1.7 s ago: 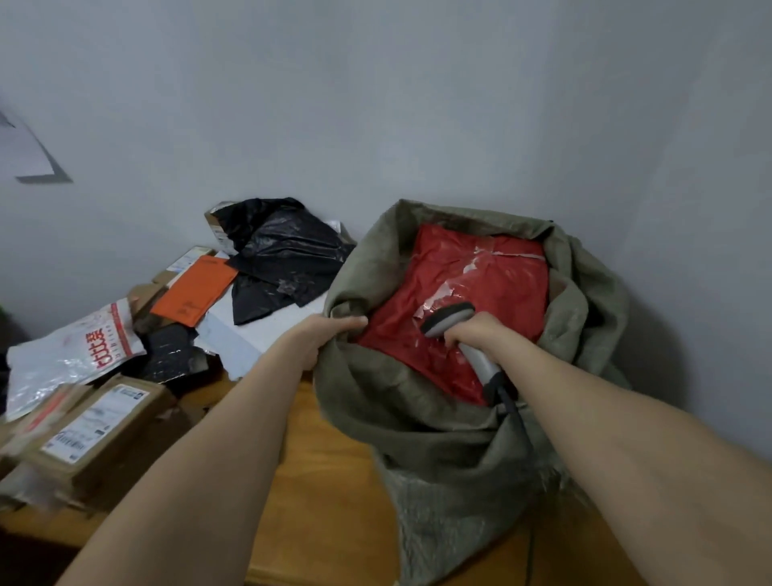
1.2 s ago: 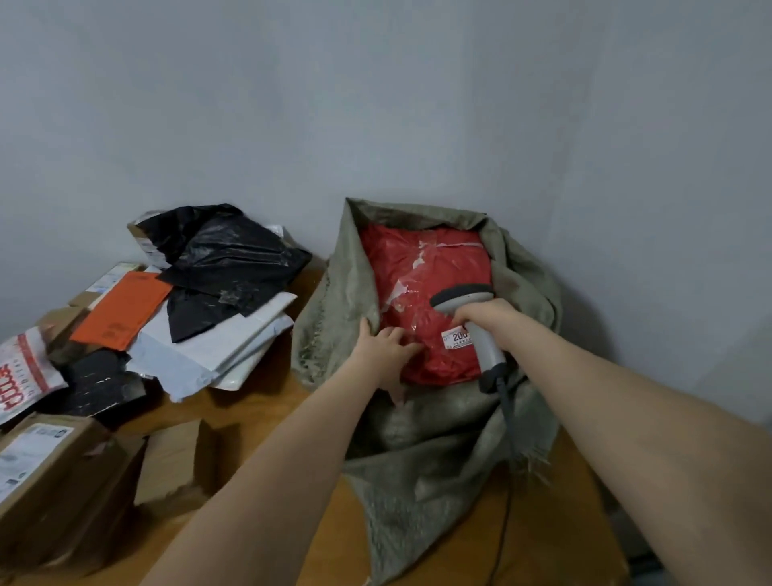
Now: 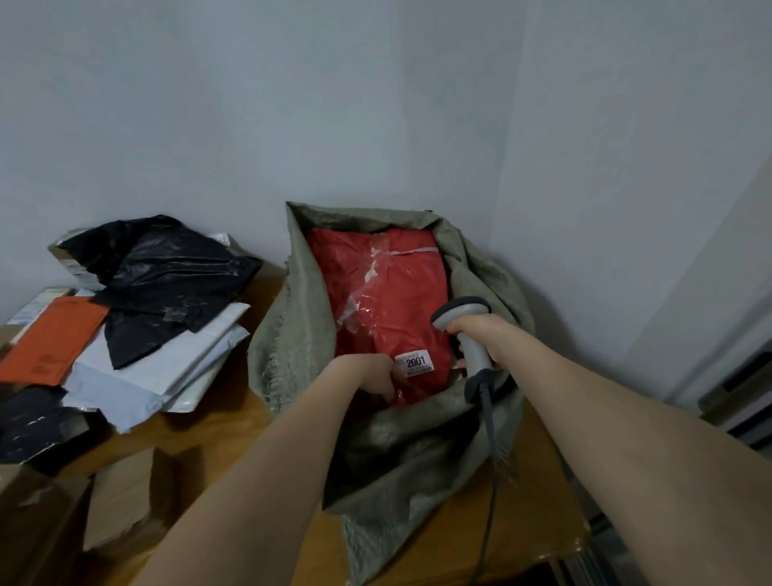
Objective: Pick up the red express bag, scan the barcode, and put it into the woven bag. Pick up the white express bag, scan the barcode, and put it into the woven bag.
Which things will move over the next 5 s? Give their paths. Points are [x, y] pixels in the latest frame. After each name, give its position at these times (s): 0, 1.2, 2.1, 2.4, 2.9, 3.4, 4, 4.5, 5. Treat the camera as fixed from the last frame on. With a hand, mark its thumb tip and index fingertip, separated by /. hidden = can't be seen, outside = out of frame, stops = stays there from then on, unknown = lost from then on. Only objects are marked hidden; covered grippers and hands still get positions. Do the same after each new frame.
grey corded barcode scanner: [470, 342] [339, 313] [28, 421] outside outside outside outside [26, 325] outside
green woven sack: [392, 381] [398, 370] [293, 321] stops
red express bag: [384, 308] [23, 331] stops
white express bag with red print: outside outside outside outside outside outside outside [67, 320] [45, 350]
left hand: [385, 397]/[400, 386] [231, 344]/[222, 333] outside outside outside outside outside outside outside
right hand: [443, 331]/[456, 342] [311, 307]/[321, 310] outside/[2, 421] outside outside outside outside outside/[39, 322] outside

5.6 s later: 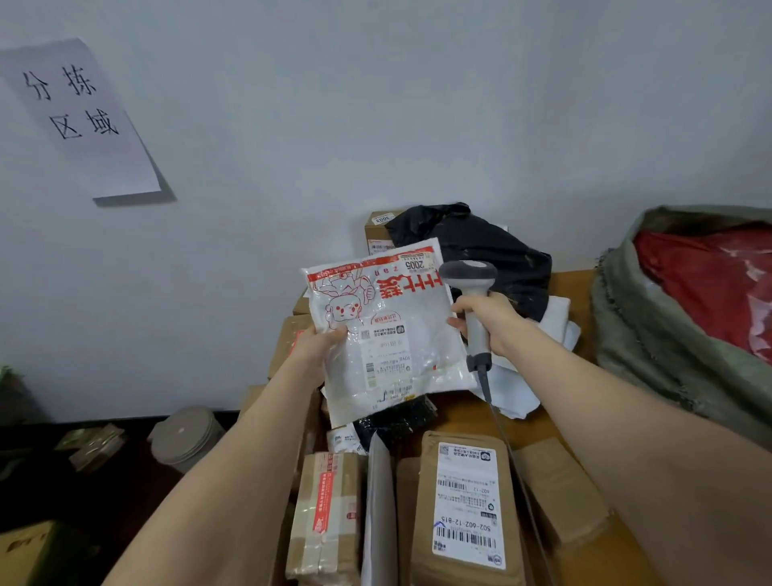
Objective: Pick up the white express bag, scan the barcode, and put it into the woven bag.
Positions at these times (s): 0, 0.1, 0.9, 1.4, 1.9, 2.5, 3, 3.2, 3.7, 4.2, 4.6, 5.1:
grey corded barcode scanner: [474, 312] [468, 310] [482, 302] [478, 299] [481, 292] [518, 304] [579, 301] [601, 286] [743, 238] outside outside outside
green woven sack: [688, 332] [688, 332] [688, 332] [688, 332] [688, 332] [688, 332] [688, 332] [688, 332] [688, 332] [688, 332] [688, 332] outside
white express bag with red print: [386, 329] [390, 334] [401, 340] [395, 336] [394, 334] [412, 309] [468, 303] [488, 291] [579, 245] [749, 248] outside outside
left hand: [350, 334]/[345, 329] [353, 339]/[353, 332] [361, 317]/[358, 317] [355, 311]/[351, 314] [355, 309]/[349, 312] [367, 290]/[367, 293] [420, 290]/[423, 298] [439, 284]/[445, 292] [541, 245]/[526, 257] [710, 204]/[712, 222] outside/[674, 242] [721, 229]/[714, 202]
right hand: [452, 311]/[456, 304] [445, 308]/[447, 298] [456, 293]/[457, 299] [453, 295]/[453, 298] [455, 289]/[456, 293] [494, 293]/[496, 296] [557, 290]/[559, 294] [577, 277]/[578, 281] [722, 223]/[721, 228] outside outside outside

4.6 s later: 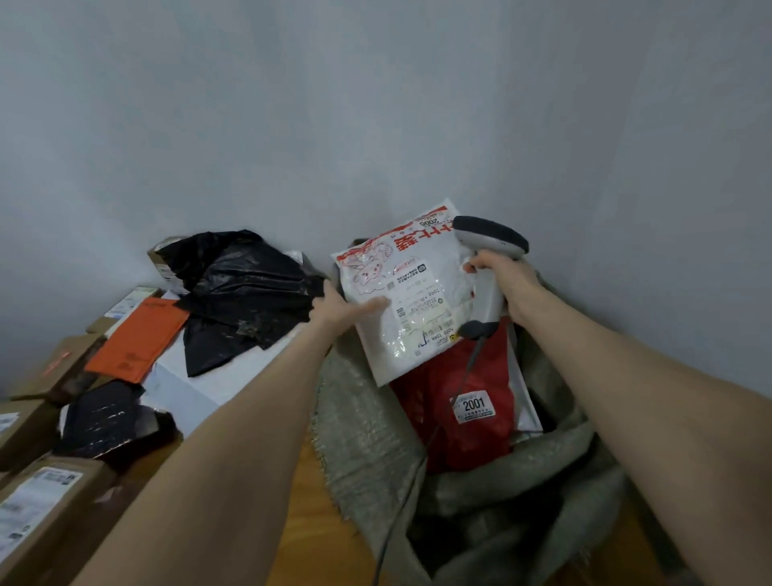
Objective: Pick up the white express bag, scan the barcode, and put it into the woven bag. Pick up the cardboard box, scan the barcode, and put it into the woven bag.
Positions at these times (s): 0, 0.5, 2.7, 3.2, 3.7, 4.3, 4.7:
grey corded barcode scanner: [486, 275] [458, 281] [244, 497] [258, 461] [237, 400] [185, 371] [180, 372]
green woven sack: [464, 423] [462, 407] [433, 394] stops
white express bag with red print: [408, 290] [407, 313] [361, 323] stops
small cardboard box: hidden hidden [211, 507] [192, 474] [170, 374] [136, 357] [122, 355]
left hand: [388, 300]/[326, 283] [300, 278]/[313, 251] [185, 487]/[190, 489] [188, 443]/[187, 451] [139, 393]/[155, 330] [110, 349]/[115, 343] [100, 366]/[119, 347]
right hand: [468, 269]/[472, 269] [439, 265]/[454, 268] [217, 487]/[245, 483] [221, 440]/[243, 445] [212, 366]/[231, 389] [134, 349]/[207, 353] [148, 344]/[188, 352]

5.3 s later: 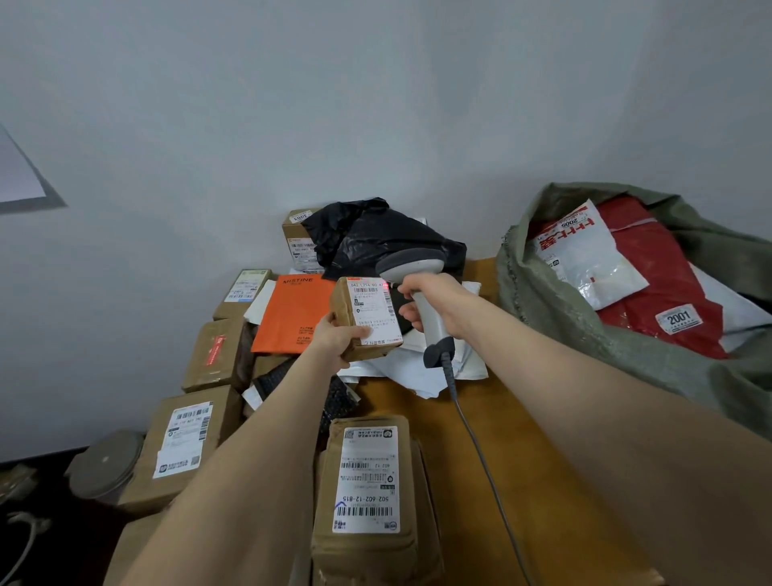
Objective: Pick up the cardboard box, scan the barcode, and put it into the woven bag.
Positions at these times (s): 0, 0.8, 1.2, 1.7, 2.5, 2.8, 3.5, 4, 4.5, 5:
grey corded barcode scanner: [426, 306] [422, 306] [439, 297] [484, 273] [751, 238] outside [748, 243] outside outside [771, 219]
green woven sack: [639, 312] [639, 312] [639, 312] [639, 312] [639, 312] [639, 312] [639, 312] [685, 293] [720, 302] outside
red express bag: [654, 273] [654, 273] [654, 273] [654, 273] [654, 273] [654, 273] [654, 273] [654, 273] [654, 273] [682, 265]
small cardboard box: [365, 317] [360, 318] [371, 305] [417, 271] [682, 219] [716, 210] [699, 242] [704, 235] stops
left hand: [372, 332]/[339, 315] [366, 329]/[339, 318] [372, 306]/[356, 309] [410, 274]/[402, 279] [679, 215]/[654, 222] [713, 200]/[693, 208] [700, 228]/[675, 243] [726, 235]/[695, 237] [703, 239]/[698, 236] [689, 238]/[658, 231]
right hand: [402, 292]/[403, 298] [396, 291]/[397, 296] [411, 280]/[415, 288] [456, 254]/[462, 266] [723, 215]/[732, 224] [754, 211]/[766, 213] [740, 232]/[726, 242] outside/[771, 193] outside [758, 207]/[758, 213]

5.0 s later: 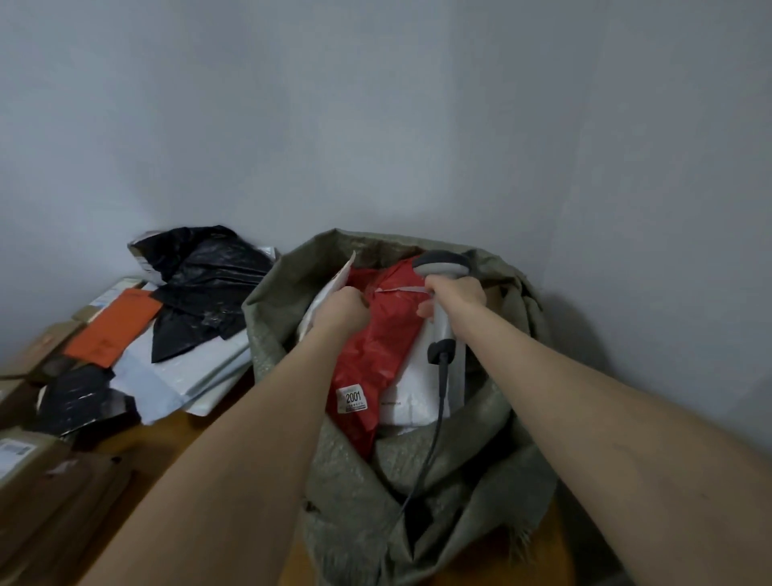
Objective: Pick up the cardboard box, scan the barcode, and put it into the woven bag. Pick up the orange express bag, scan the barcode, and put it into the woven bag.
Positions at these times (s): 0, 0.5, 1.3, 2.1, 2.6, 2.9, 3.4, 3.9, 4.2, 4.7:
grey corded barcode scanner: [442, 304] [388, 323] [457, 328] [444, 290] [418, 310] [358, 305] [302, 337] [202, 366] [156, 366] [112, 349]
green woven sack: [404, 405] [387, 406] [405, 403] [380, 380] [379, 393] [384, 389] [404, 385] [432, 357] stops
red express bag: [374, 338] [334, 323] stops
left hand: [370, 312]/[363, 298] [298, 306]/[305, 294] [300, 299]/[292, 303] [270, 295]/[242, 282] [254, 296]/[221, 243] [266, 318]/[268, 303] [215, 320]/[210, 308] [109, 374]/[111, 362] [82, 373]/[84, 374] [67, 358]/[61, 345]
right hand: [426, 289]/[427, 295] [368, 304]/[380, 311] [437, 314]/[459, 321] [433, 265]/[443, 272] [397, 281]/[437, 293] [339, 281]/[354, 294] [280, 319]/[296, 325] [175, 355]/[193, 357] [131, 354]/[148, 357] [96, 338]/[110, 342]

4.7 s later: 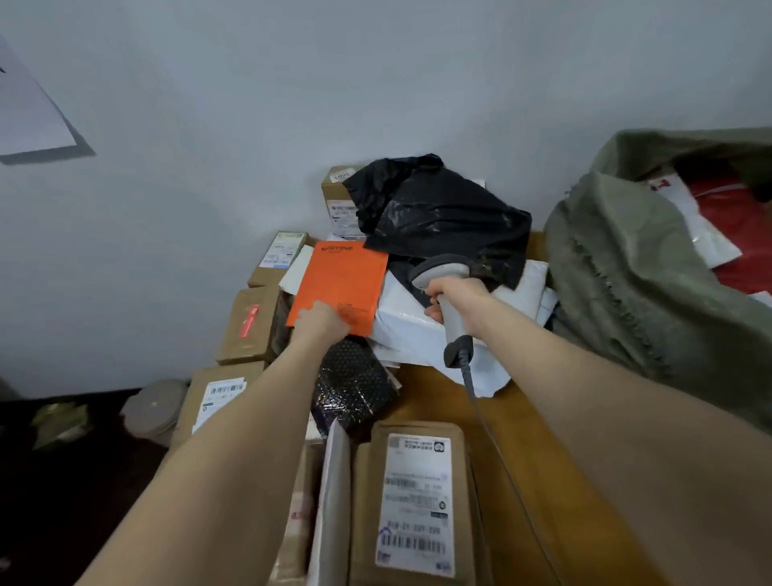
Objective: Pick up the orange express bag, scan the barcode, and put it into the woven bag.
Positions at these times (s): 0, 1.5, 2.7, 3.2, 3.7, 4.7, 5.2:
grey corded barcode scanner: [449, 308] [471, 286] [418, 311] [407, 307] [409, 308] [525, 282] [614, 289]
orange express bag: [339, 286] [427, 292] [355, 272] [343, 277] [341, 277] [393, 281] [446, 288]
left hand: [344, 327]/[315, 313] [429, 301]/[442, 307] [323, 295]/[317, 288] [314, 302]/[310, 294] [311, 301]/[306, 294] [383, 305]/[366, 301] [450, 326]/[426, 321]
right hand: [428, 295]/[432, 300] [439, 275]/[456, 279] [389, 301]/[391, 306] [377, 300]/[378, 304] [377, 299]/[377, 304] [498, 275]/[499, 278] [583, 281]/[582, 283]

